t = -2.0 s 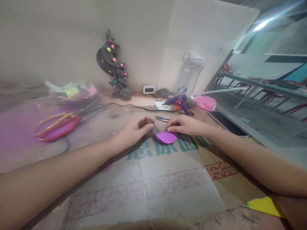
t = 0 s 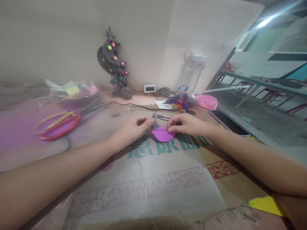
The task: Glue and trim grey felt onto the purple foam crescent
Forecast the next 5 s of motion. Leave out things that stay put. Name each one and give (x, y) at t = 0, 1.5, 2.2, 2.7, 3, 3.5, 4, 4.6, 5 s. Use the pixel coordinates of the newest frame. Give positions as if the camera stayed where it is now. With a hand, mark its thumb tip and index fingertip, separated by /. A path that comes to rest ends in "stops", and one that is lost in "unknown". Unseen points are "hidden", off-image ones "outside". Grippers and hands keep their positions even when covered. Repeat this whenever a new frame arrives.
purple foam crescent with grey felt: (162, 134) (167, 136) (168, 139) (169, 138) (168, 137) (168, 135) (165, 122) (170, 118) (171, 119)
left hand: (155, 120)/(151, 129) (153, 121)/(146, 129) (155, 123)/(146, 132) (155, 123)/(147, 132) (155, 122)/(149, 131) (154, 120)/(148, 129) (148, 113)/(143, 122) (153, 119)/(151, 125) (153, 119)/(147, 127)
right hand: (168, 131)/(170, 132) (165, 124)/(159, 118) (162, 129)/(163, 129) (162, 125)/(164, 126) (162, 125)/(164, 125) (166, 123)/(163, 120) (162, 130)/(167, 136) (166, 119)/(169, 129) (164, 123)/(169, 133)

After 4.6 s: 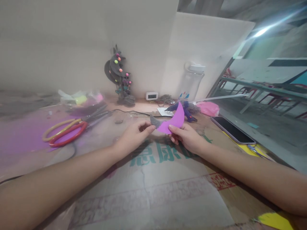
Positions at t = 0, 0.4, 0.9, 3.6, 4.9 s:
purple foam crescent with grey felt: (172, 126) (172, 127) (172, 128) (165, 125) (174, 127)
left hand: (155, 127)/(153, 132) (154, 126)/(150, 134) (154, 126)/(150, 133) (150, 121)/(146, 129) (154, 126)/(151, 134)
right hand: (168, 126)/(171, 137) (165, 130)/(171, 140) (165, 131)/(170, 140) (172, 174)/(175, 169) (164, 131)/(168, 138)

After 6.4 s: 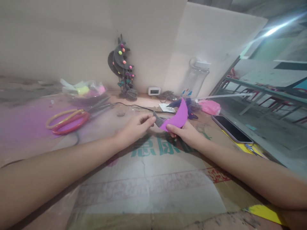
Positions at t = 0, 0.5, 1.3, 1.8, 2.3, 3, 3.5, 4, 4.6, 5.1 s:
purple foam crescent with grey felt: (175, 121) (173, 139) (172, 140) (165, 142) (165, 145) (171, 148) (169, 147) (171, 145) stops
small metal thread snips: (179, 122) (179, 122) (192, 93) (172, 138) (171, 140) (169, 132) (169, 133) (172, 125) (176, 120) (176, 120)
left hand: (155, 119)/(151, 127) (160, 126)/(155, 135) (160, 129)/(156, 136) (159, 126)/(154, 134) (159, 128)/(153, 136) (160, 128)/(154, 135) (160, 127)/(156, 135) (160, 129)/(157, 133) (164, 136)/(159, 141) (162, 136)/(159, 139)
right hand: (165, 126)/(172, 134) (178, 114)/(175, 112) (191, 99)/(189, 103) (169, 140)/(169, 138) (169, 142)/(168, 141) (170, 133)/(164, 127) (170, 133)/(165, 128) (171, 129)/(167, 123) (166, 124)/(167, 128) (169, 122)/(169, 123)

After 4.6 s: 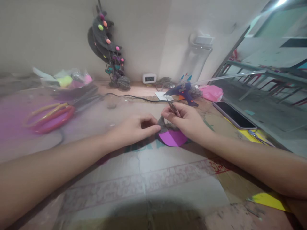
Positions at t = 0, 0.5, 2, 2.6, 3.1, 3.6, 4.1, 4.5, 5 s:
purple foam crescent with grey felt: (171, 137) (171, 137) (166, 130) (166, 130) (166, 130) (166, 129) (163, 129) (163, 131) (162, 134)
small metal thread snips: (174, 109) (174, 108) (165, 120) (165, 119) (165, 121) (167, 118) (178, 131) (176, 134) (176, 134)
left hand: (161, 127)/(156, 133) (159, 128)/(155, 132) (157, 124)/(153, 127) (157, 124)/(153, 127) (157, 124)/(153, 128) (158, 124)/(154, 127) (155, 122)/(152, 125) (157, 118)/(151, 127) (158, 119)/(150, 128)
right hand: (162, 114)/(164, 118) (166, 111)/(165, 113) (170, 120)/(165, 117) (170, 119)/(165, 117) (170, 120)/(165, 118) (171, 119)/(165, 114) (168, 123)/(170, 126) (167, 125)/(170, 128) (167, 127)/(164, 126)

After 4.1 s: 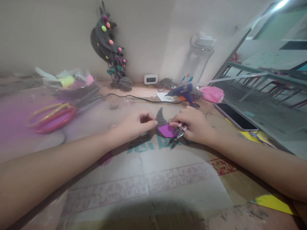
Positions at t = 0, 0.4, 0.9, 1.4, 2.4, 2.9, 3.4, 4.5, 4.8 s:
small metal thread snips: (180, 132) (178, 135) (178, 135) (176, 133) (166, 126) stops
right hand: (170, 124)/(172, 126) (169, 126)/(172, 129) (169, 128)/(166, 127) (169, 125)/(169, 127) (169, 128)/(165, 124) stops

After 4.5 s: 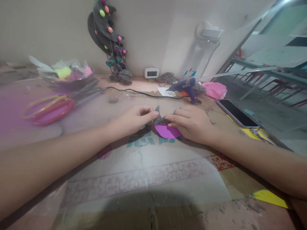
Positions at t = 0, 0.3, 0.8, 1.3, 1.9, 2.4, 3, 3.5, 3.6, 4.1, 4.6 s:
small metal thread snips: (166, 121) (167, 121) (166, 121) (166, 121) (166, 120) (166, 121) (166, 121) (169, 117) stops
right hand: (169, 123)/(165, 120) (170, 125)/(166, 118) (169, 124)/(165, 118) (168, 124)/(165, 119) (169, 124)/(165, 118) (168, 124)/(164, 118) (168, 123)/(165, 119) (171, 121)/(166, 114) (171, 120)/(166, 113) (172, 121)/(168, 113) (172, 117)/(167, 113)

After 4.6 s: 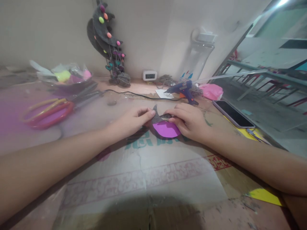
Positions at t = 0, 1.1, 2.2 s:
purple foam crescent with grey felt: (165, 128) (173, 116) (168, 107)
small metal thread snips: (167, 117) hidden (181, 110)
left hand: (157, 113)/(150, 123) (156, 110)/(150, 117) (150, 106)/(148, 111)
right hand: (169, 119)/(165, 115) (172, 105)/(163, 106) (193, 110)/(203, 116)

